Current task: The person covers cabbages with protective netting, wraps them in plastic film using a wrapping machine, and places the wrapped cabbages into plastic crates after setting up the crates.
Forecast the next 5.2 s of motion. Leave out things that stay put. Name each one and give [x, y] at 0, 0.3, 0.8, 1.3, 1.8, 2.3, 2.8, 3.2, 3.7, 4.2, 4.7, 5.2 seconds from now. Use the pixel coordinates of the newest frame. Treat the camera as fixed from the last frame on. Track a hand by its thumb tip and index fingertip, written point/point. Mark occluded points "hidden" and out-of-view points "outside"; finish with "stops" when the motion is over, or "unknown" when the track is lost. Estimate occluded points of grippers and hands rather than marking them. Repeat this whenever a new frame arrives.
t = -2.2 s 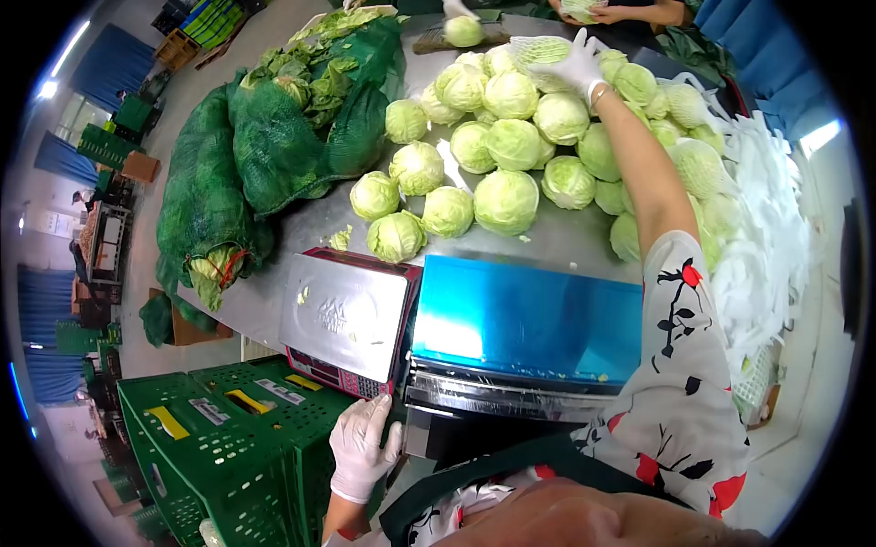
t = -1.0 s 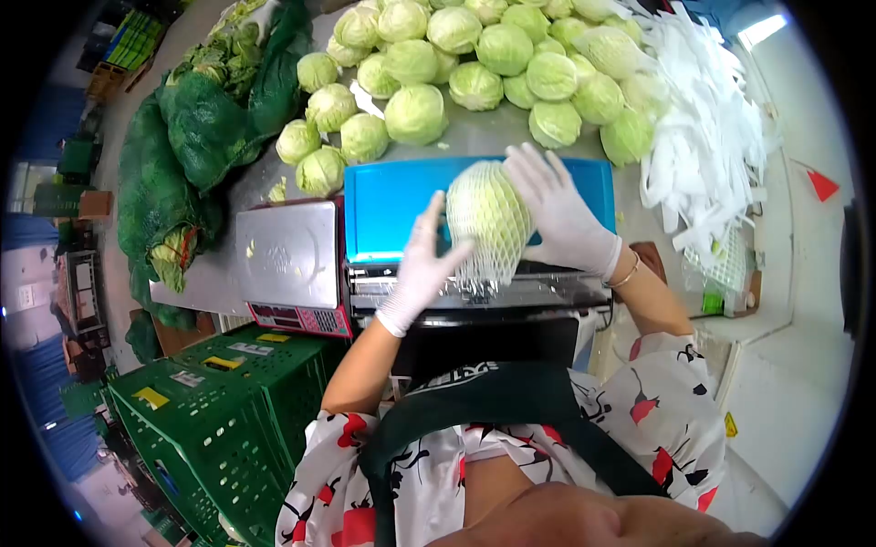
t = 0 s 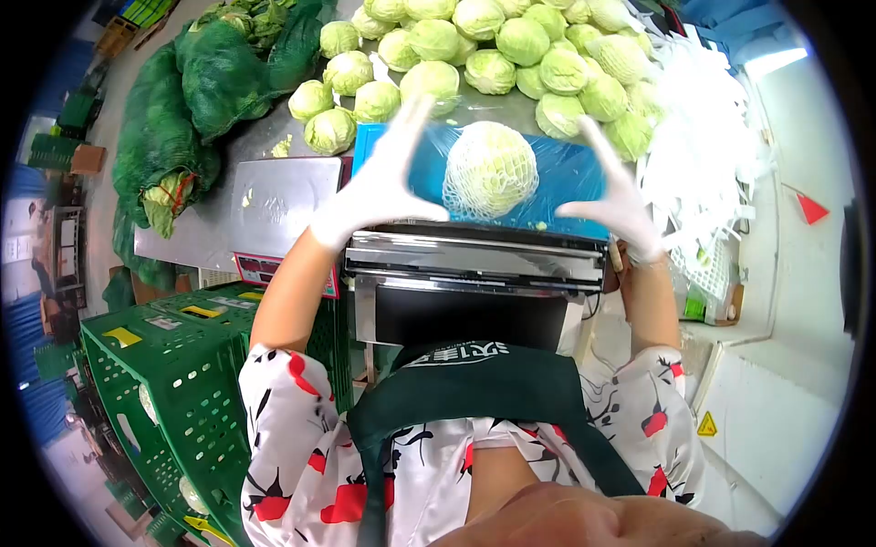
cabbage in white foam net: [490, 168] [489, 160] [475, 350] [473, 337] [470, 358] [401, 403] [252, 477] hidden hidden hidden hidden hidden
cabbage in white foam net: [619, 57] [619, 57] [619, 57] [619, 57] [619, 57] [619, 57] [619, 57] [619, 57] [619, 57] [590, 28] [537, 87] [487, 188]
clear plastic film: [493, 175] [488, 181] [459, 312] [474, 330] [475, 258] stops
left hand: [447, 217]/[430, 100] [480, 204]/[463, 124] [451, 338]/[461, 355] [410, 359]/[420, 344] [450, 378]/[449, 371] [447, 339]/[449, 323] [223, 487]/[220, 443] [172, 514]/[144, 521] [335, 285]/[323, 247] [383, 230]/[389, 197] [502, 139]/[463, 104] [465, 186]/[437, 140]
right hand: [562, 204]/[585, 124] [499, 203]/[518, 133] [495, 343]/[481, 339] [525, 361]/[526, 347] [474, 367]/[470, 360] [442, 365]/[430, 351] [458, 312]/[442, 309] [487, 267]/[474, 266] [588, 36]/[629, 15] [590, 20]/[597, 20] [580, 82]/[567, 66] [500, 226]/[539, 180]

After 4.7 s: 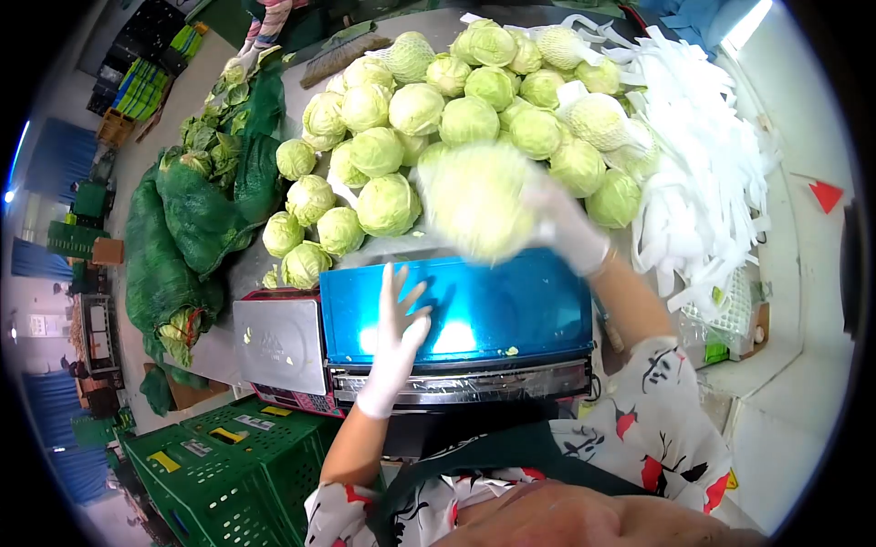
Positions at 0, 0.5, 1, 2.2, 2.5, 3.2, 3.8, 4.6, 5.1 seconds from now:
cabbage in white foam net: [479, 201] [445, 327] [448, 319] [467, 460] [457, 458] [480, 448] [461, 491] outside outside
clear plastic film: [472, 383] [472, 383] [452, 377] [454, 412] [459, 431] [455, 367] hidden hidden hidden
left hand: [425, 315]/[389, 265] [410, 350]/[380, 298] [375, 395]/[366, 373] [430, 497]/[429, 448] [427, 461]/[447, 461] [434, 471]/[438, 480] [391, 496]/[366, 456] outside/[329, 534] outside
right hand: [516, 198]/[504, 170] [454, 377]/[491, 319] [528, 383]/[525, 372] [475, 487]/[477, 464] [464, 477]/[457, 457] [520, 463]/[523, 456] [449, 466]/[427, 460] outside outside

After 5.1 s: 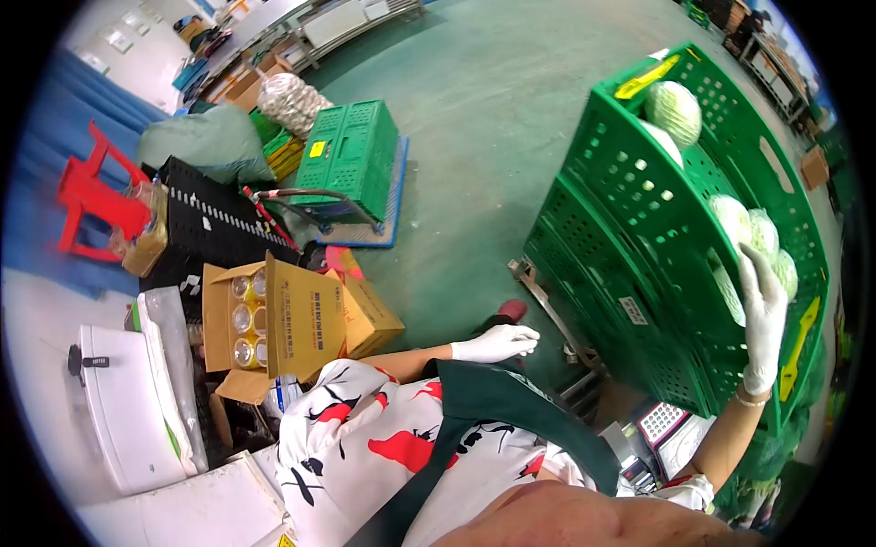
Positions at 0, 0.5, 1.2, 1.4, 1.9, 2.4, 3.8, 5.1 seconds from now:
green folding plastic crate: [338, 153] [338, 153] [343, 153] [343, 151] [339, 143] [378, 105] [758, 254] [792, 199]
left hand: [532, 344]/[536, 338] [407, 179]/[411, 182] [341, 157]/[328, 157] [340, 157]/[329, 155] [335, 142]/[321, 143] [350, 106]/[348, 96] [771, 201]/[794, 186] unknown
right hand: [747, 266]/[747, 244] [669, 107]/[676, 101] [608, 65]/[621, 85] [602, 54]/[616, 75] [633, 70]/[644, 90] [706, 136]/[717, 142] [755, 491]/[759, 483] [832, 240]/[838, 259]

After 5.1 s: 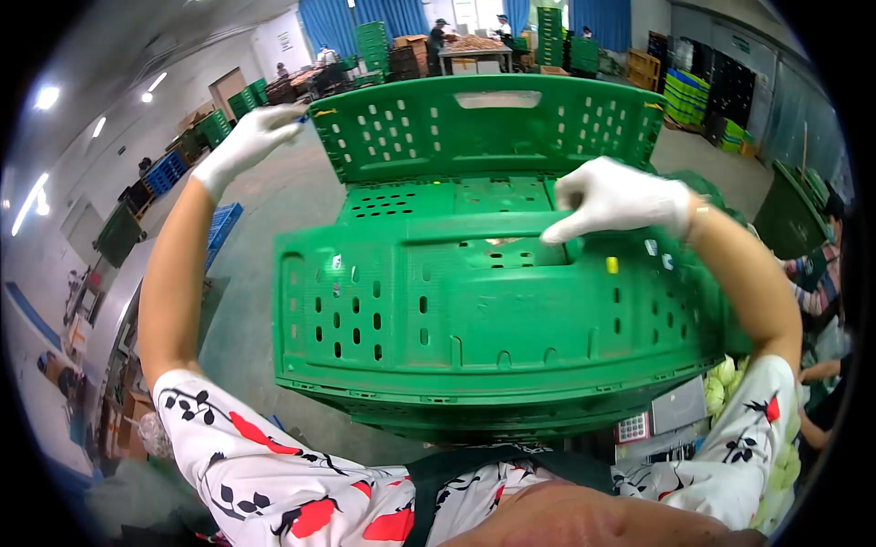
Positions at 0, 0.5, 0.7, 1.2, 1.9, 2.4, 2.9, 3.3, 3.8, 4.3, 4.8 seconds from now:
green folding plastic crate: [493, 253] [487, 241] [487, 235] [493, 254] [491, 250] [487, 235] [489, 235] [495, 244] [483, 264] [542, 236] [559, 221]
left hand: [297, 126]/[305, 109] [413, 253]/[436, 231] [459, 306]/[482, 293] [451, 291]/[456, 284] [207, 153]/[250, 147] [233, 141]/[279, 141] [186, 335]/[172, 248] [185, 328]/[162, 263] [184, 360]/[202, 278] [404, 355]/[409, 351] [499, 442]/[499, 436]
right hand: [552, 240]/[585, 221] [570, 334]/[618, 317] [561, 256]/[557, 237] [586, 341]/[572, 326] [735, 201]/[727, 193] [728, 159]/[704, 109] [243, 241]/[206, 216] [225, 265]/[214, 242] [206, 270]/[199, 235] [814, 343]/[813, 294] unknown

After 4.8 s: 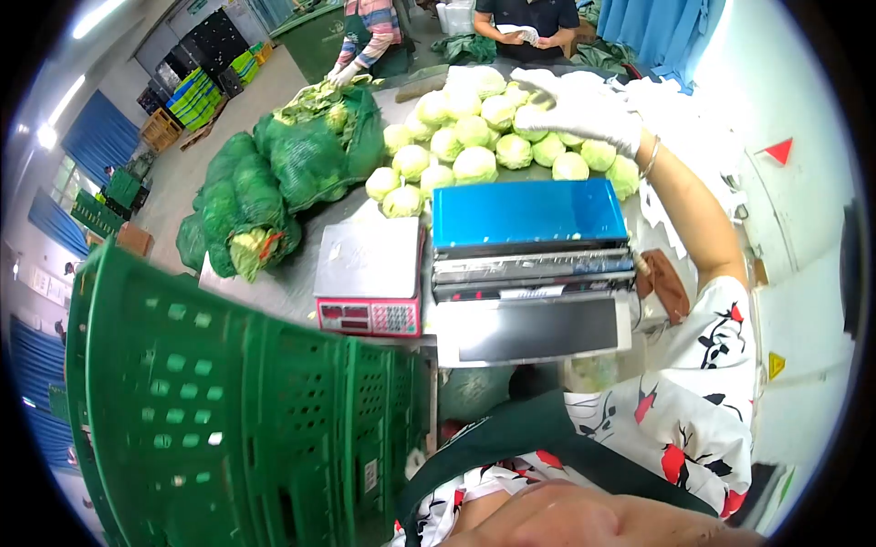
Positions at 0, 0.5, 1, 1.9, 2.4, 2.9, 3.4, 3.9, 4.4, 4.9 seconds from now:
cabbage in white foam net: [482, 82] [482, 82] [480, 80] [546, 194] [541, 202] [541, 202] [539, 218] [542, 338] [550, 341] [570, 382]
clear plastic film: [531, 267] [531, 267] [531, 267] [531, 267] [528, 271] [527, 188] [538, 238] [537, 324] [548, 344] [535, 275]
left hand: [414, 446]/[411, 442] [494, 187]/[481, 167] [492, 192]/[479, 174] [552, 212]/[527, 173] [472, 268]/[448, 242] [488, 193]/[458, 155] [535, 216]/[513, 211] [525, 312]/[538, 336] [488, 336]/[498, 333] [548, 324]/[547, 317]
right hand: [529, 124]/[523, 72] [490, 79]/[504, 65] [473, 78]/[475, 76] [560, 218]/[564, 181] [586, 251]/[601, 242] [634, 213]/[628, 202] [557, 219]/[551, 219] [569, 323]/[551, 325] [604, 322]/[599, 337] [578, 336]/[568, 343]

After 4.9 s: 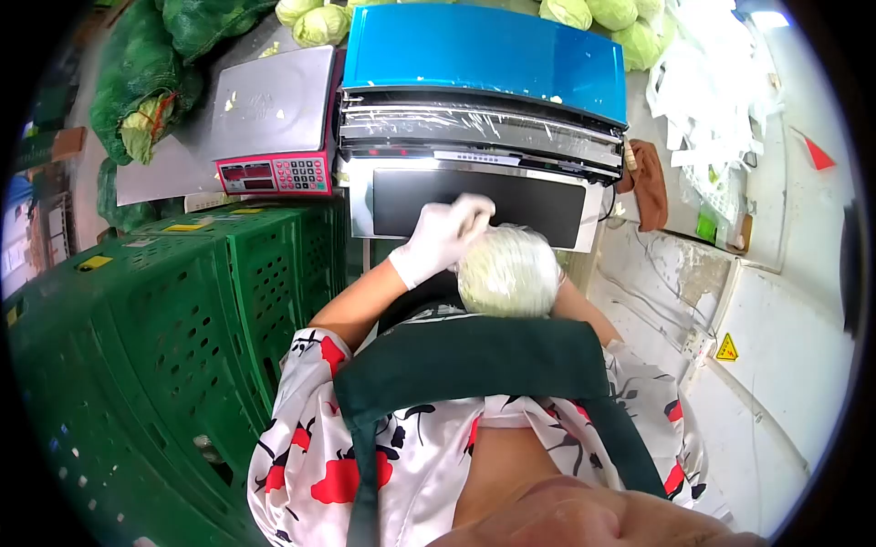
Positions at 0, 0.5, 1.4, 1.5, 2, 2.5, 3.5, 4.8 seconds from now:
cabbage in white foam net: [508, 271] [405, 250] hidden hidden hidden hidden hidden hidden
cabbage in white foam net: outside outside outside outside outside outside [518, 46] [482, 216]
clear plastic film: [479, 131] [479, 131] [479, 131] [479, 131] [479, 131] [479, 131] [493, 134] [480, 195]
left hand: [486, 222]/[485, 213] [306, 187]/[341, 157] [434, 199]/[445, 180] [461, 177]/[470, 160] [508, 102]/[508, 92] [537, 48]/[523, 14] [415, 149]/[428, 133] [459, 202]/[469, 221]
right hand: [528, 219]/[514, 222] [469, 255]/[423, 221] unknown

